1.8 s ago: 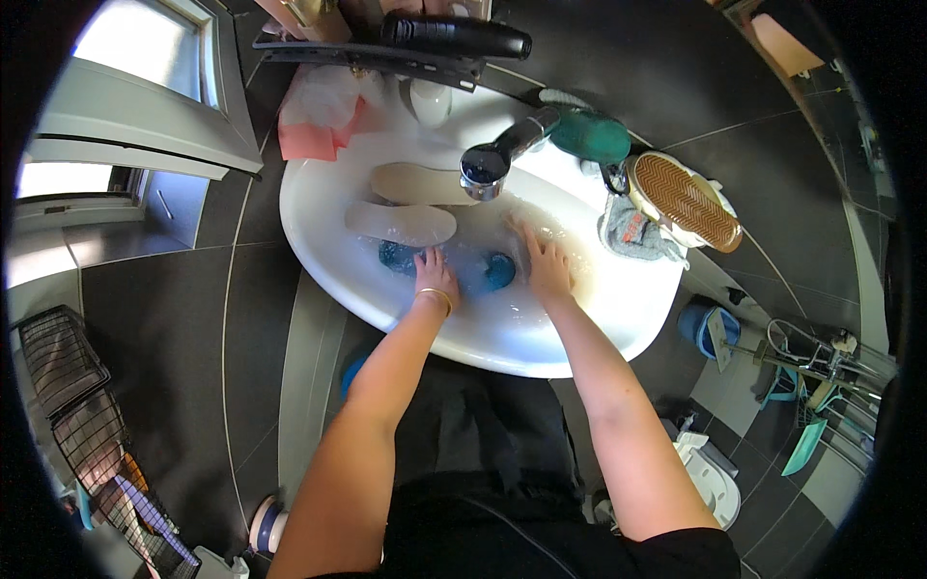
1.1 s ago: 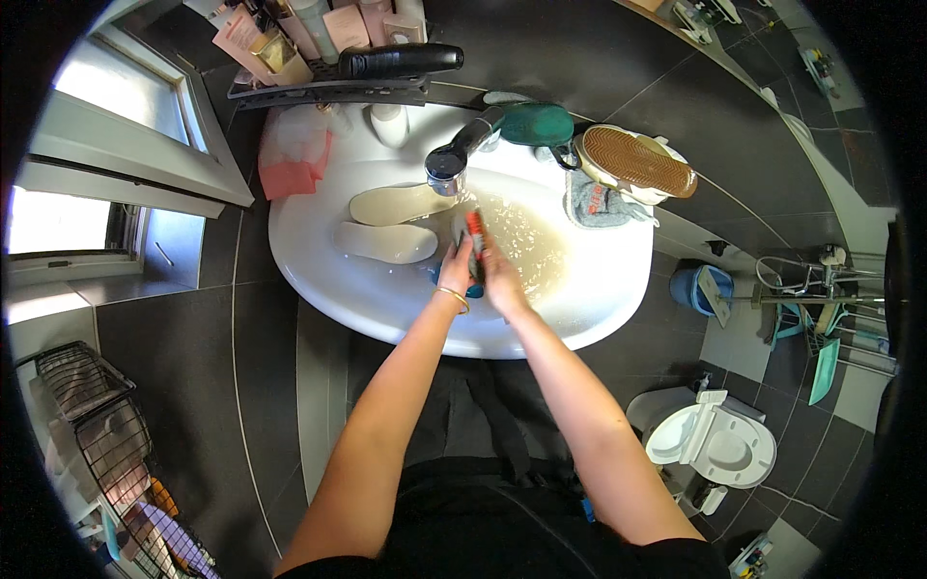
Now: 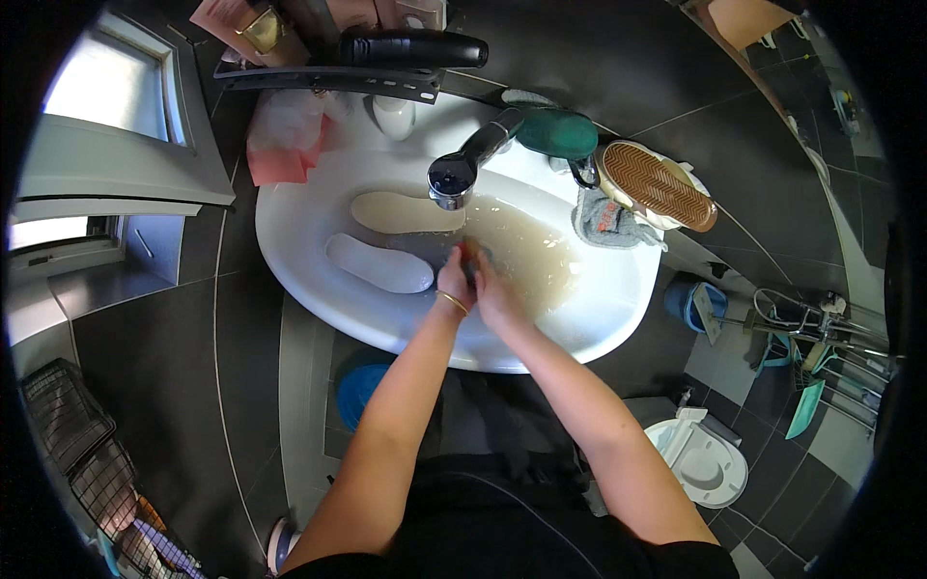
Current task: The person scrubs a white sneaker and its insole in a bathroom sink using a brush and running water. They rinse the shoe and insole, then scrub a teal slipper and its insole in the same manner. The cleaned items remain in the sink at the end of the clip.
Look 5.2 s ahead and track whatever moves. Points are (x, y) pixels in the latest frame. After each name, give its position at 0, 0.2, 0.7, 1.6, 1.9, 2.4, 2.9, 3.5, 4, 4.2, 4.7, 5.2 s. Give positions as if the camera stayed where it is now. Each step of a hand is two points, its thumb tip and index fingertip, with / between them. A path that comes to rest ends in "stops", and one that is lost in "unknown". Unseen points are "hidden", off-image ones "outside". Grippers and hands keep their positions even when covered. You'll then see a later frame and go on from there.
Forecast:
teal and gray insole: (466, 263) (467, 263) (475, 270) (470, 282) (454, 255) (474, 280) (490, 266) (475, 262) (476, 276) (475, 266) (466, 257) (464, 269)
wooden scrub brush with red bristles: (472, 263) (467, 285) (483, 257) (502, 279) (458, 288) (483, 271) (488, 270) (514, 259) (489, 259) (461, 277) (459, 279) (482, 257)
left hand: (448, 247)/(467, 245) (449, 244)/(472, 249) (465, 254)/(482, 254) (464, 265)/(481, 272) (446, 248)/(461, 252) (466, 265)/(482, 269) (473, 269)/(483, 270) (464, 264)/(458, 260) (467, 264)/(480, 263) (446, 264)/(461, 267) (444, 256)/(457, 261) (450, 259)/(464, 260)
right hand: (477, 274)/(483, 253) (467, 301)/(473, 275) (483, 271)/(488, 250) (484, 276)/(494, 264) (461, 294)/(470, 267) (483, 269)/(494, 256) (492, 269)/(501, 259) (497, 256)/(506, 238) (489, 254)/(498, 244) (465, 281)/(477, 259) (461, 290)/(470, 267) (480, 263)/(492, 246)

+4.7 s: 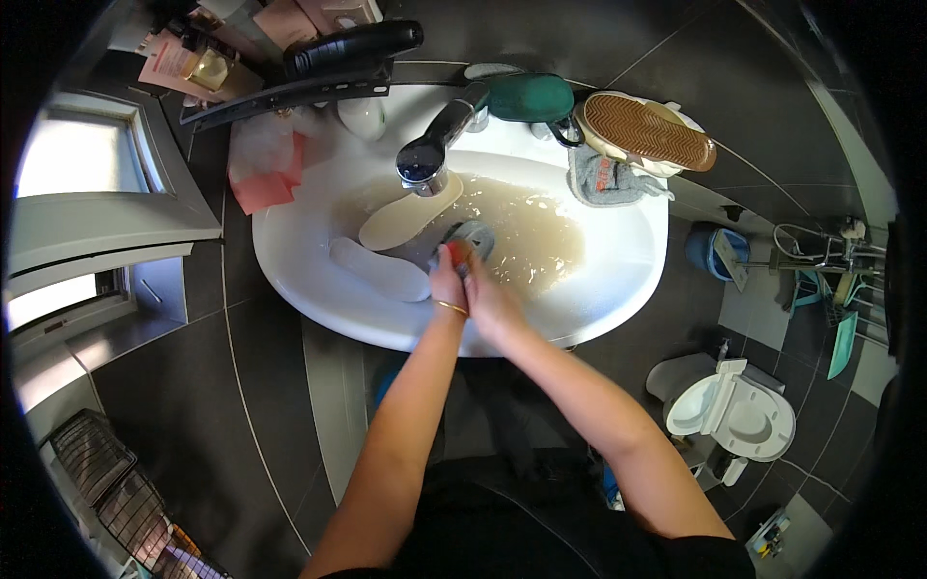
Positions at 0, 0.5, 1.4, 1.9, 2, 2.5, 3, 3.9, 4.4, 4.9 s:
teal and gray insole: (469, 243) (471, 255) (490, 234) (504, 217) (502, 225) (518, 222) (490, 273) (477, 238) (471, 259) (463, 237)
wooden scrub brush with red bristles: (463, 266) (485, 240) (535, 224) (481, 236) (459, 263) (490, 242) (506, 230) (509, 274) (487, 250) (471, 270)
left hand: (446, 246)/(462, 249) (454, 248)/(469, 246) (473, 230)/(470, 232) (463, 245)/(479, 240) (443, 246)/(461, 242) (469, 247)/(488, 242) (455, 245)/(466, 257) (479, 244)/(490, 249) (470, 247)/(481, 241) (455, 238)/(470, 239)
right hand: (470, 277)/(475, 252) (485, 247)/(494, 227) (510, 228)/(522, 222) (479, 244)/(490, 216) (466, 271)/(470, 247) (485, 247)/(495, 229) (501, 242)/(495, 215) (491, 256)/(499, 260) (489, 243)/(495, 228) (478, 255)/(487, 232)

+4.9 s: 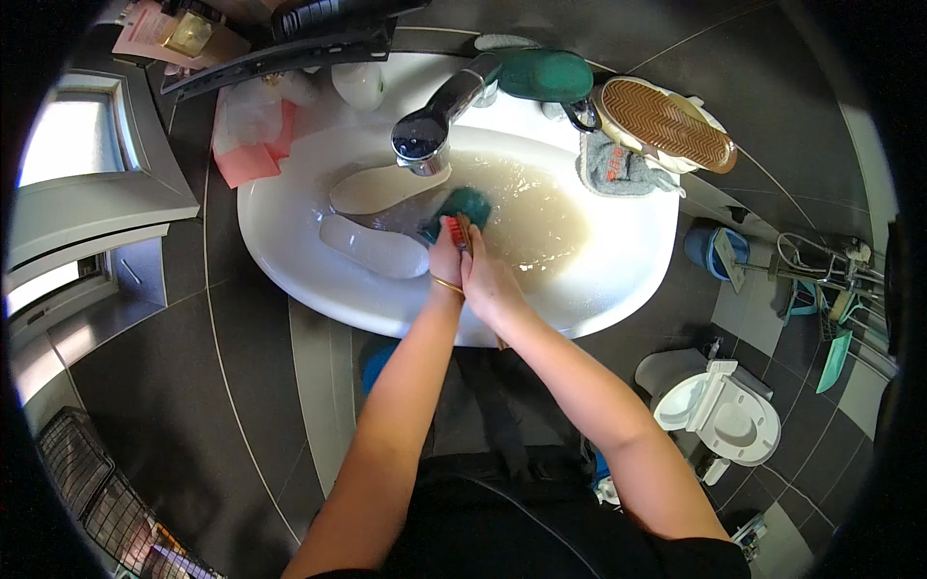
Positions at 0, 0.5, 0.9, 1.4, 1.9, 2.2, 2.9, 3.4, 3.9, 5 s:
teal and gray insole: (459, 217) (476, 238) (462, 225) (469, 235) (488, 217) (476, 237) (486, 238) (466, 234) (468, 235) (464, 243)
wooden scrub brush with red bristles: (466, 253) (500, 221) (461, 251) (488, 228) (534, 234) (524, 244) (501, 228) (517, 239) (512, 256) (477, 226)
left hand: (451, 219)/(466, 219) (472, 230)/(486, 224) (439, 225)/(457, 222) (494, 257)/(478, 244) (490, 235)/(492, 252) (471, 234)/(476, 228) (475, 236)/(484, 228) (465, 236)/(462, 229) (461, 239)/(461, 229) (451, 241)/(467, 234)
right hand: (474, 238)/(485, 214) (492, 217)/(504, 201) (460, 258)/(470, 237) (473, 233)/(484, 215) (509, 224)/(521, 223) (505, 224)/(509, 206) (490, 231)/(496, 207) (492, 228)/(503, 201) (493, 238)/(502, 237) (472, 228)/(483, 205)

